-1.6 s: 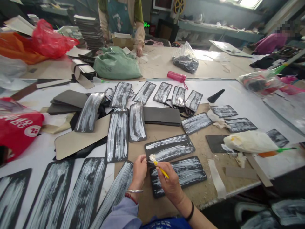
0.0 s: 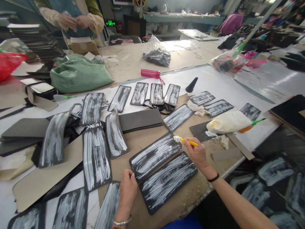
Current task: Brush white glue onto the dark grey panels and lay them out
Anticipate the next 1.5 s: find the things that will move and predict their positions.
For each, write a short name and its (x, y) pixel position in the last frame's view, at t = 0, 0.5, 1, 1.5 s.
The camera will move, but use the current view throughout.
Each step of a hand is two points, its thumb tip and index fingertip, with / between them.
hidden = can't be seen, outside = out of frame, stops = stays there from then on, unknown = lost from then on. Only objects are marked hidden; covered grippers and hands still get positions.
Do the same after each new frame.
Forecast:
yellow-handled glue brush: (186, 141) (148, 168) (155, 163) (156, 162)
right hand: (187, 140)/(185, 141) (150, 164)/(149, 165) (156, 160)/(156, 160) (157, 160)/(155, 161)

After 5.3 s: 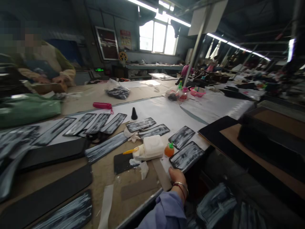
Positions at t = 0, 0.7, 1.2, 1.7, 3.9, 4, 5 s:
yellow-handled glue brush: hidden hidden (54, 212) (10, 198) (103, 169) (52, 189) (66, 175)
dark grey rectangular panel: (49, 196) (49, 196) (69, 191) (73, 188) (74, 189) (75, 188) (71, 193)

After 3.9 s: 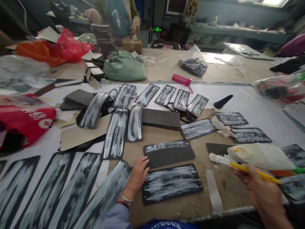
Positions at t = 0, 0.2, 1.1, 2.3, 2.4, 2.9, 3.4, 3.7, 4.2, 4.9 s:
yellow-handled glue brush: (243, 169) (197, 162) (185, 147) (173, 168) (161, 170) (196, 162) (196, 161) (168, 162) (172, 159) (182, 156)
left hand: (147, 167)/(150, 160) (145, 166)/(149, 163) (146, 168)/(149, 163) (142, 161)/(147, 156) (142, 159)/(147, 154) (145, 163)/(148, 157) unknown
right hand: (250, 167)/(248, 170) (200, 159)/(199, 159) (188, 144)/(187, 146) (174, 166)/(173, 166) (164, 167)/(163, 167) (198, 160)/(197, 161) (198, 160)/(197, 159) (170, 158)/(170, 159) (174, 155)/(174, 157) (185, 153)/(184, 155)

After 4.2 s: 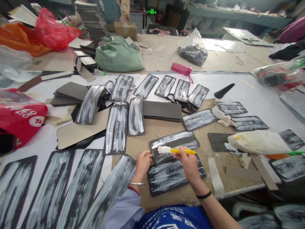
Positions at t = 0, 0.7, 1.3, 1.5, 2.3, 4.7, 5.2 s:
yellow-handled glue brush: (176, 151) (185, 147) (187, 147) (193, 149) (174, 159) (270, 198) (300, 224)
dark grey rectangular panel: (174, 146) (173, 147) (169, 148) (168, 149) (172, 147) hidden hidden
right hand: (178, 147)/(178, 148) (189, 144)/(187, 146) (186, 148)/(182, 145) (191, 152)/(185, 148) (175, 160)/(171, 159) (276, 198)/(262, 193) outside/(283, 209)

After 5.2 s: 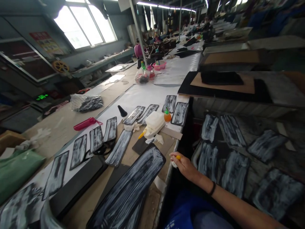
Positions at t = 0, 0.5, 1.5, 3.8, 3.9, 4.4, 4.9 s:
yellow-handled glue brush: (176, 160) (178, 158) (121, 180) (200, 154) (198, 148) (160, 174) (171, 164)
dark grey rectangular panel: hidden (147, 168) (101, 208) hidden (162, 176) (161, 171) (162, 169)
right hand: (174, 157)/(171, 159) (174, 158)/(174, 160) (120, 183)/(125, 183) (196, 151)/(198, 152) (194, 146)/(195, 146) (160, 165)/(162, 168) (169, 158)/(171, 162)

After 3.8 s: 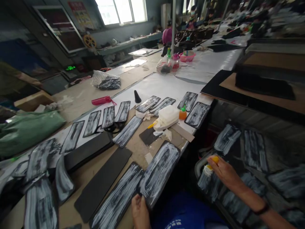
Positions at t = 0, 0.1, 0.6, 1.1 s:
yellow-handled glue brush: (212, 165) (211, 158) (161, 169) (177, 165)
dark grey rectangular panel: hidden (161, 171) (162, 166) (164, 165)
right hand: (209, 160)/(208, 162) (208, 154)/(208, 155) (164, 162)/(164, 164) (176, 158)/(176, 163)

